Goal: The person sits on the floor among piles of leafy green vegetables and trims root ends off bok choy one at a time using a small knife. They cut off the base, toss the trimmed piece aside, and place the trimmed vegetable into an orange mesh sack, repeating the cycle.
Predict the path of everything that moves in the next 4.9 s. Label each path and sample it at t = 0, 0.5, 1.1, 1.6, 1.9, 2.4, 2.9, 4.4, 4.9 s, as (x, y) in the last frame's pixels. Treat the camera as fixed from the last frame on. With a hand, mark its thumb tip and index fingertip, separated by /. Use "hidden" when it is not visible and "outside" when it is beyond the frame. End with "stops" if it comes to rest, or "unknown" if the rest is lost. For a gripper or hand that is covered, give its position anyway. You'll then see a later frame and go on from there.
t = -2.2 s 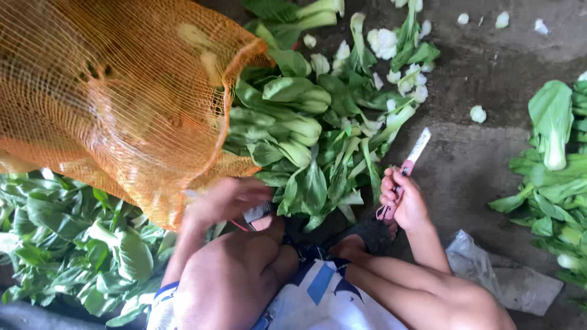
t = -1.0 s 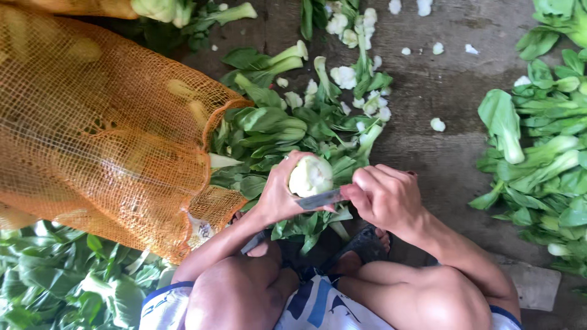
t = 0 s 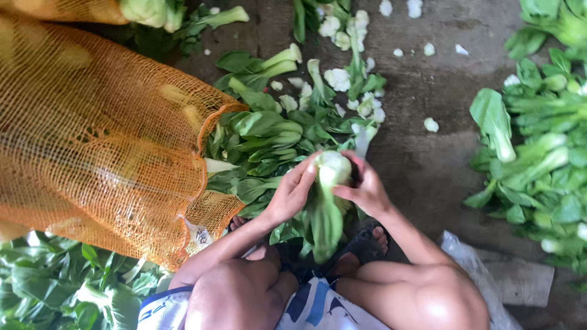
pink-handled utility knife: (360, 156) (474, 148) (442, 152) (376, 170) (337, 181) (339, 182) (369, 166) (455, 231) outside
bok choy head: (330, 183) (420, 189) (401, 197) (358, 190) (337, 199) (340, 195) (347, 217) (389, 221) outside
bok choy head: (268, 126) (268, 126) (266, 126) (290, 150) (308, 165) (312, 174) (311, 172) (428, 215) outside
left hand: (315, 171)/(323, 155) (321, 198)/(325, 189) (290, 141)/(280, 109) (316, 182)/(297, 130) (327, 191)/(311, 148) (324, 204)/(311, 162) (299, 165)/(303, 153) unknown
right hand: (336, 192)/(340, 159) (475, 184)/(438, 151) (433, 197)/(433, 153) (344, 208)/(360, 170) (327, 211)/(344, 177) (329, 200)/(347, 172) (360, 221)/(346, 180) (440, 230)/(430, 211) outside

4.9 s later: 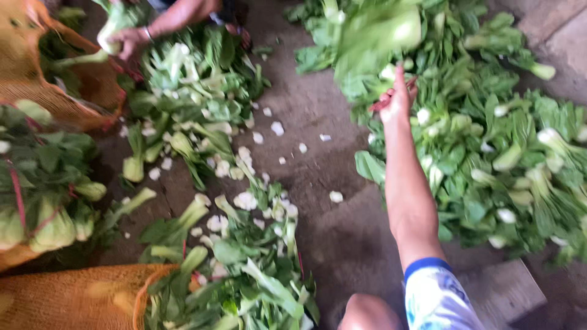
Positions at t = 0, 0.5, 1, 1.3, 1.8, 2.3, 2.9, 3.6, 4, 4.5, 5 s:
pink-handled utility knife: (396, 93) (276, 171) (314, 205) (341, 224) (374, 273) (280, 277) (261, 286) (256, 319) (284, 269) (321, 242) (241, 307)
small bok choy: hidden hidden hidden hidden (219, 275) (235, 293) (237, 304) outside (275, 321) (305, 279) (250, 309)
bok choy head: hidden hidden hidden hidden hidden hidden hidden hidden (202, 329) (248, 290) (213, 317)
right hand: (406, 60)/(392, 65) (276, 176)/(280, 189) (312, 210)/(307, 210) (337, 229)/(334, 230) (364, 270)/(361, 279) (282, 271)/(289, 278) (262, 272)/(265, 287) outside/(253, 329) (277, 291)/(270, 284) (309, 267)/(310, 253) (242, 318)/(243, 300)

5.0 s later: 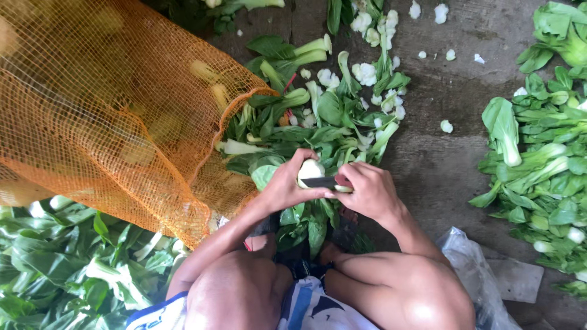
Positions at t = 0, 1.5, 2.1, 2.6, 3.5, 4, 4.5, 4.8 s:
pink-handled utility knife: (337, 182) (404, 161) (376, 167) (348, 175) (356, 159) (407, 137) (458, 115) (421, 121)
orange mesh sack: (115, 119) (115, 119) (115, 119) (115, 119) (115, 119) (115, 119) (107, 124) (102, 110)
small bok choy: (344, 188) (381, 197) (370, 188) (353, 189) (349, 199) (500, 161) hidden hidden
bok choy head: (309, 174) (365, 188) (353, 178) (347, 182) (339, 188) (492, 149) hidden hidden
bok choy head: hidden hidden (318, 121) (322, 170) (321, 160) (483, 135) hidden hidden
left hand: (329, 196)/(315, 158) (319, 173)/(312, 142) (315, 128)/(319, 109) (329, 184)/(329, 168) (321, 157)/(321, 144) (278, 145)/(280, 139) (222, 95)/(202, 76) (232, 82)/(223, 84)
right hand: (330, 190)/(344, 177) (386, 186)/(380, 159) (346, 194)/(356, 161) (339, 189)/(343, 160) (348, 188)/(341, 163) (491, 175)/(480, 162) (468, 102)/(460, 104) (418, 118)/(411, 118)

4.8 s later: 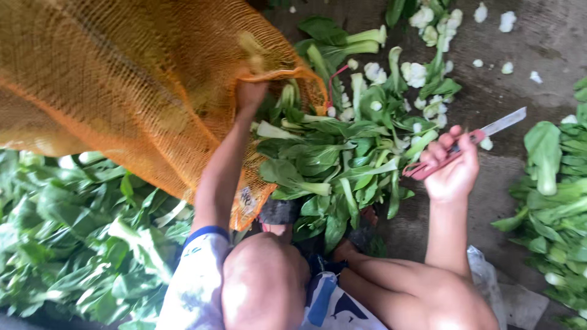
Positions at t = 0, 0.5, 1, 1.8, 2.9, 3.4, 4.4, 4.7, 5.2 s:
pink-handled utility knife: (470, 139) (427, 148) (372, 184) (370, 185) (352, 198) (376, 181) (408, 164) (418, 158) (382, 135)
orange mesh sack: (147, 78) (151, 82) (172, 93) (172, 93) (172, 93) (172, 93) (156, 107) (155, 96) (111, 59)
small bok choy: hidden hidden (327, 163) (339, 184) (360, 207) (375, 192) hidden hidden hidden
small bok choy: hidden hidden (305, 159) (313, 178) (333, 189) (336, 194) hidden hidden hidden
left hand: (273, 65)/(263, 65) (258, 46)/(260, 48) (324, 178)/(327, 152) (333, 199)/(336, 176) (344, 207)/(342, 191) (341, 213)/(348, 191) (244, 121)/(249, 120) (230, 124)/(231, 121) (207, 111)/(193, 108)
right hand: (467, 136)/(458, 135) (415, 152)/(408, 150) (364, 183)/(358, 185) (375, 182)/(374, 187) (348, 205)/(362, 192) (362, 197)/(371, 182) (519, 166)/(512, 164) (412, 156)/(403, 156) (370, 140)/(360, 139)

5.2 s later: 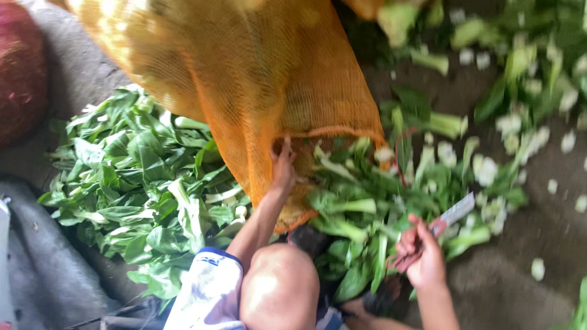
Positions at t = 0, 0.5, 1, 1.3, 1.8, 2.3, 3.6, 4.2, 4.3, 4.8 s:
pink-handled utility knife: (437, 226) (395, 126) outside outside outside outside (486, 12) (503, 42) (517, 55) (516, 237)
orange mesh sack: (252, 78) (236, 56) (251, 43) (259, 44) (261, 34) (239, 30) (250, 45) (254, 49) (255, 49) (274, 72)
left hand: (289, 139)/(276, 131) (370, 142)/(374, 136) (196, 61)/(201, 55) (258, 56)/(264, 54) (286, 29)/(284, 33) (281, 16)/(278, 23) (277, 65)/(277, 70) (273, 66)/(272, 74) (268, 74)/(270, 81) (348, 139)/(347, 143)
right hand: (423, 226)/(413, 220) (399, 124)/(380, 141) outside outside outside/(492, 19) outside/(498, 15) (440, 21)/(461, 35) (454, 56)/(480, 64) (464, 67)/(491, 77) (484, 222)/(490, 240)

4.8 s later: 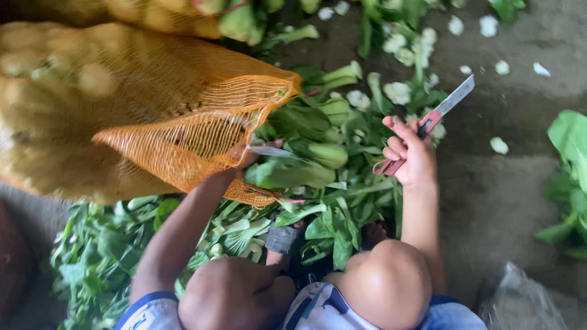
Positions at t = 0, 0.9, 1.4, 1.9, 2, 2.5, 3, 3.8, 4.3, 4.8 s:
pink-handled utility knife: (429, 121) (388, 176) (323, 187) (329, 193) (336, 193) (340, 205) (373, 195) (452, 185) (377, 167) (360, 176)
orange mesh sack: (138, 115) (166, 128) stops
bok choy head: (293, 173) (312, 198) (304, 177) (308, 182) (309, 187) (321, 190) (335, 203) (413, 216) (371, 182) (358, 188)
large bok choy head: hidden (328, 120) (328, 120) (328, 120) (328, 120) (328, 120) (328, 120) (341, 121) (337, 141) (328, 159)
left hand: (258, 127)/(267, 129) (317, 213)/(315, 183) (321, 198)/(302, 165) (316, 201)/(303, 168) (318, 205)/(305, 172) (331, 208)/(319, 175) (345, 222)/(335, 185) (352, 138)/(341, 106) (346, 177)/(336, 124) (338, 190)/(323, 146)
right hand: (399, 124)/(413, 137) (383, 178)/(373, 189) (333, 174)/(333, 185) (341, 180)/(342, 193) (352, 179)/(356, 197) (354, 192)/(355, 206) (384, 195)/(362, 196) (433, 227)/(424, 187) (353, 187)/(376, 159) (344, 199)/(360, 167)

